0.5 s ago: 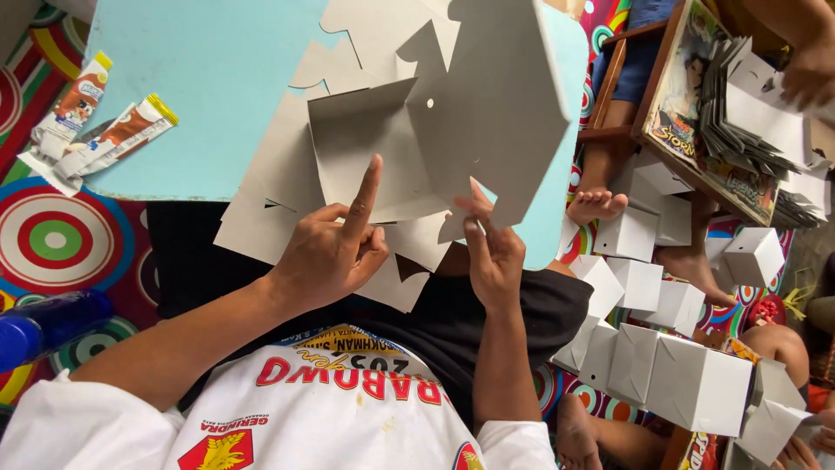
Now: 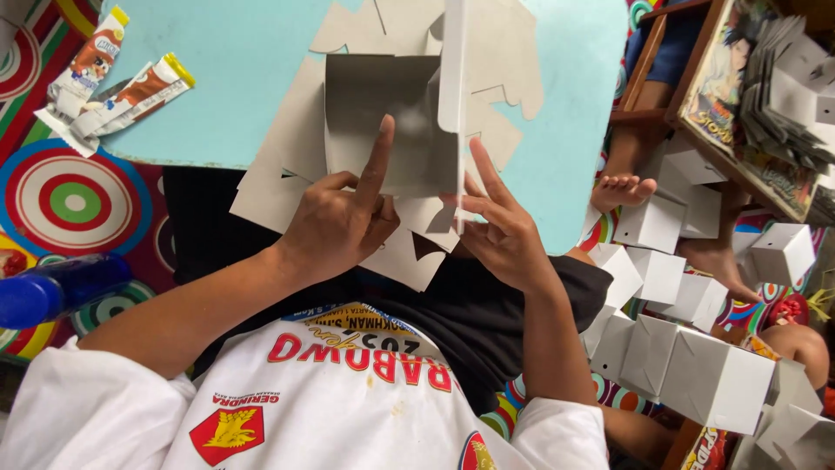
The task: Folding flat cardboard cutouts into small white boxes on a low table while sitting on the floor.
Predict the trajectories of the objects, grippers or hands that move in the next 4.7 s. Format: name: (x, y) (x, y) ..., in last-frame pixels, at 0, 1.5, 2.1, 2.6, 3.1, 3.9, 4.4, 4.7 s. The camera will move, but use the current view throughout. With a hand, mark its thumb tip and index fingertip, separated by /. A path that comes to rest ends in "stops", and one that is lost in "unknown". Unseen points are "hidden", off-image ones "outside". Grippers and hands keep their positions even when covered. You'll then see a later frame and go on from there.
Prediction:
partly folded white cardboard box: (398, 117) (401, 120) (405, 115) (399, 111) (406, 105) (402, 90) (400, 87) (407, 87)
left hand: (382, 196)/(389, 127) (402, 204)/(421, 156) (402, 203)/(419, 147) (404, 206)/(420, 148) (406, 204)/(427, 150) (403, 209)/(431, 148) (402, 207)/(423, 141) (399, 208)/(416, 141)
right hand: (460, 218)/(448, 194) (448, 185)/(465, 205) (444, 178)/(448, 186) (442, 182)/(440, 187) (454, 164)/(466, 175) (431, 176)/(454, 171) (426, 192)/(439, 169) (425, 182)/(449, 169)

